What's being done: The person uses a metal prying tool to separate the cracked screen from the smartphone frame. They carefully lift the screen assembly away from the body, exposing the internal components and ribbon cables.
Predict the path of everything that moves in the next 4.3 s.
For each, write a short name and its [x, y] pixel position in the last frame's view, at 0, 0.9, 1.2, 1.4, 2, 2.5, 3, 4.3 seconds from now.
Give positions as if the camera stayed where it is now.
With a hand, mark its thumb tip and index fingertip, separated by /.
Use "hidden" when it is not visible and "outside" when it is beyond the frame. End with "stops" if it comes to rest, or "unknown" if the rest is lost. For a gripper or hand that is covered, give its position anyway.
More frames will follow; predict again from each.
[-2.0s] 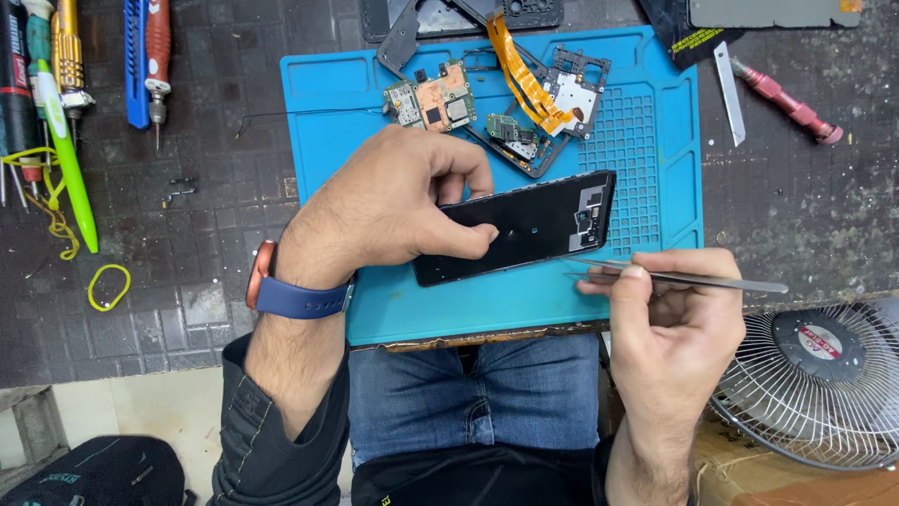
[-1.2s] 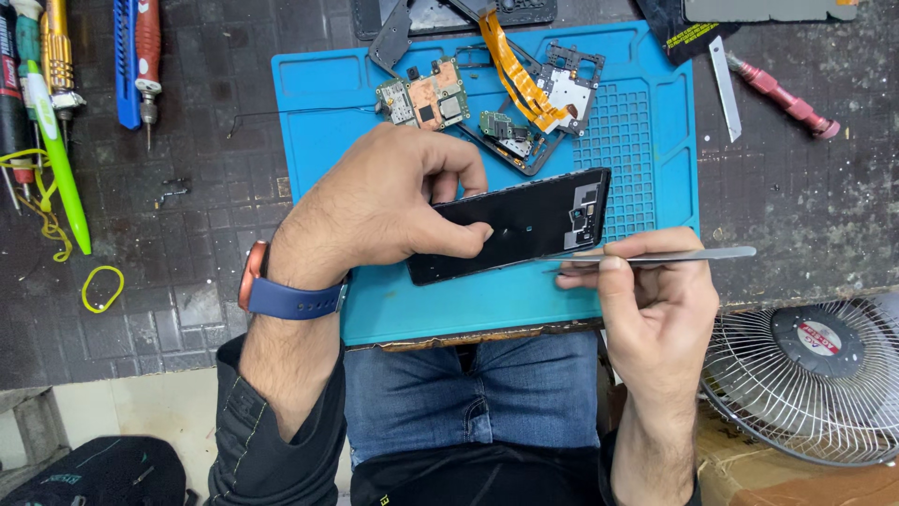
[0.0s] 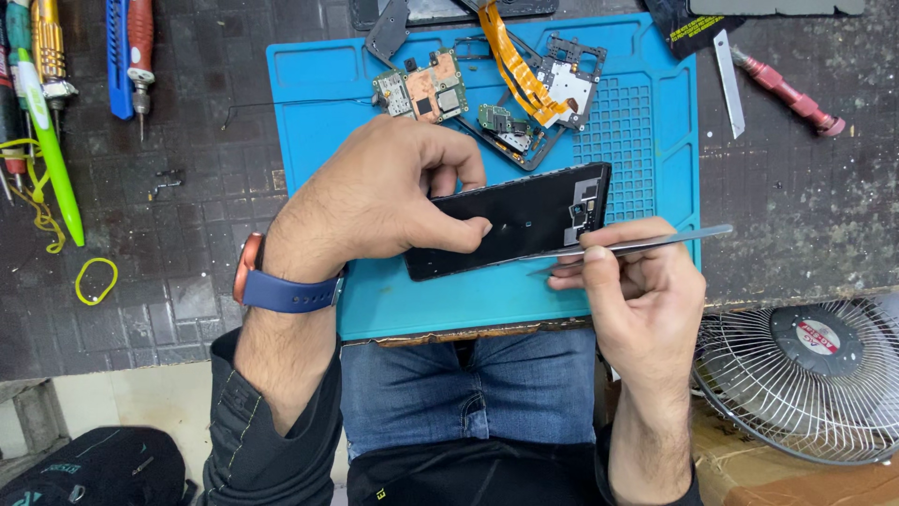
metal tweezers: [628, 245] [700, 258] [715, 271] [712, 271] [658, 261] [635, 265] [630, 271] [585, 275]
right hand: [597, 245]/[595, 236] [647, 241]/[667, 233] [661, 260]/[673, 240] [650, 254]/[675, 236] [596, 263]/[615, 246] [577, 261]/[600, 247] [571, 262]/[595, 249] [527, 276]/[547, 264]

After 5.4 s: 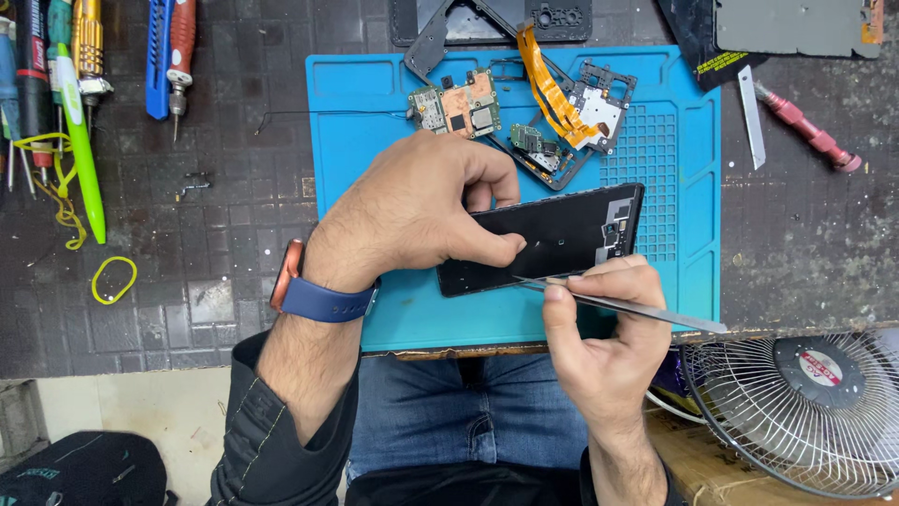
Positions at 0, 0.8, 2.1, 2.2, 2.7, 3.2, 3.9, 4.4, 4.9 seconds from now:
black smartphone frame: [539, 240] [538, 238] [536, 233] [535, 233] [539, 251] [554, 208] [445, 263] [451, 249] [455, 251]
metal tweezers: [621, 305] [621, 313] [624, 307] [624, 306] [644, 305] [710, 340] [690, 324] [695, 327] [644, 334]
left hand: [510, 252]/[491, 223] [509, 251]/[491, 222] [513, 246]/[500, 210] [512, 247]/[498, 214] [517, 265]/[488, 239] [531, 239]/[516, 221] [446, 258]/[418, 287] [438, 240]/[419, 267] [453, 248]/[418, 278]
right hand: [552, 286]/[578, 287] [548, 287]/[575, 288] [557, 292]/[587, 286] [557, 292]/[587, 286] [578, 292]/[611, 279] [658, 325]/[683, 317] [641, 302]/[672, 295] [634, 299]/[665, 289] [588, 304]/[603, 294]

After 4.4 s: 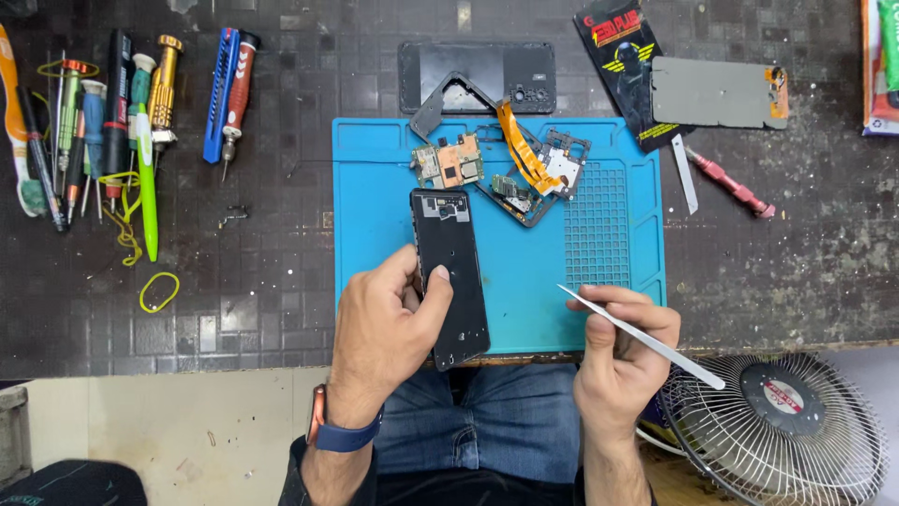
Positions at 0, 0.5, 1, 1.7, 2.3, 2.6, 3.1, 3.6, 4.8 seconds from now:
metal tweezers: [642, 336] [606, 346] [557, 404] [564, 399] [550, 376] [558, 355] [555, 350] [551, 328] [538, 285]
right hand: [594, 316]/[617, 309] [560, 325]/[571, 315] [518, 365]/[527, 359] [521, 361]/[528, 358] [516, 352]/[521, 343] [515, 327]/[518, 319] [518, 335]/[518, 324] [505, 306]/[508, 297] [493, 279]/[489, 269]

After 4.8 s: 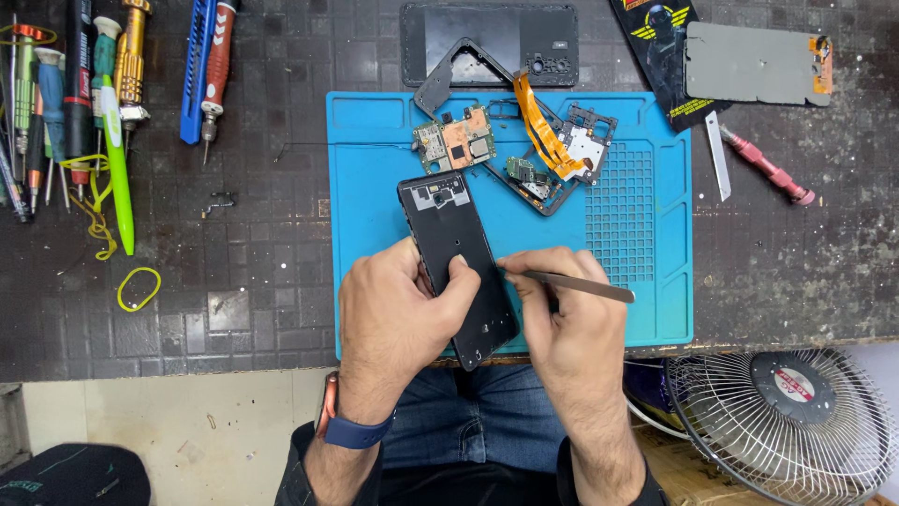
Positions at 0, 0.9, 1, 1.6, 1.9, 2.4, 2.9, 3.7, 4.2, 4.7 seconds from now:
metal tweezers: [565, 281] [557, 251] [560, 251] [573, 268] [576, 251] [589, 346] [558, 348] [565, 310] [568, 310] [571, 303]
right hand: [514, 270]/[511, 260] [505, 255]/[509, 247] [506, 251]/[507, 244] [510, 269]/[514, 259] [509, 259]/[510, 246] [531, 306]/[536, 295] [514, 305]/[534, 308] [516, 278]/[528, 276] stops

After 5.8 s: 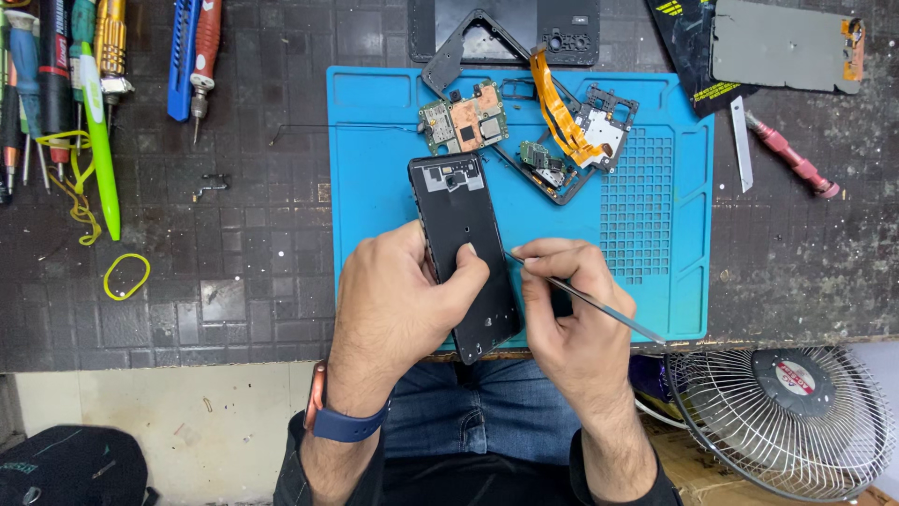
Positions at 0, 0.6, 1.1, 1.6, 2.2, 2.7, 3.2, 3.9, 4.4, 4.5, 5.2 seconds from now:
metal tweezers: [586, 298] [578, 304] [575, 295] [640, 244] [678, 298] [615, 392] [594, 395] [595, 395] [608, 394] [614, 389] [626, 328]
left hand: [473, 251]/[448, 273] [474, 251]/[447, 268] [473, 249]/[448, 269] [473, 251]/[448, 268] [472, 251]/[459, 255] [473, 253]/[460, 258] [473, 252]/[460, 254] [471, 252]/[456, 261] [477, 256]/[466, 245] [480, 261]/[467, 244] [483, 274]/[458, 244]
right hand: [527, 265]/[541, 266] [522, 264]/[537, 265] [519, 255]/[536, 259] [557, 262]/[557, 254] [591, 274]/[587, 264] [552, 345]/[571, 342] [541, 342]/[559, 343] [534, 340]/[555, 343] [544, 342]/[571, 346] [547, 339]/[573, 342] [580, 317]/[587, 311]

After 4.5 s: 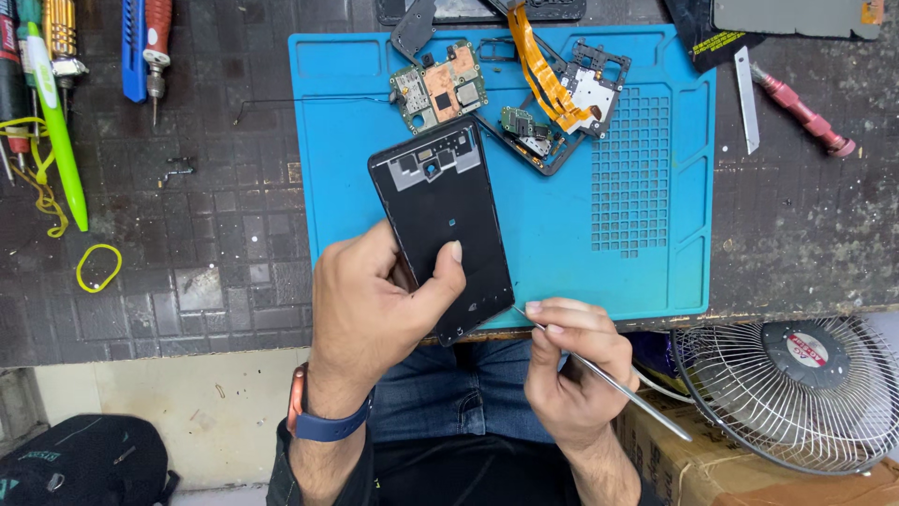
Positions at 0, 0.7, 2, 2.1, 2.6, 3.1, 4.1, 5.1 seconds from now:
black smartphone frame: [445, 232] [431, 228] [385, 222] [385, 219] [387, 215] [387, 217] [384, 214] [388, 220]
metal tweezers: [603, 374] [616, 309] [608, 292] [604, 292] [561, 253] [557, 248] [562, 246] [558, 272]
left hand: [455, 245]/[442, 228] [459, 258]/[433, 228] [433, 237]/[415, 226] [433, 235]/[412, 225] [433, 229]/[412, 231] [430, 227]/[415, 228] [430, 225]/[414, 226] [420, 226]/[405, 221]
right hand: [533, 323]/[559, 326] [567, 299]/[574, 292] [559, 293]/[564, 282] [551, 293]/[556, 283] [514, 268]/[515, 260] [511, 269]/[512, 261] [511, 262]/[513, 256] [505, 284]/[508, 274]

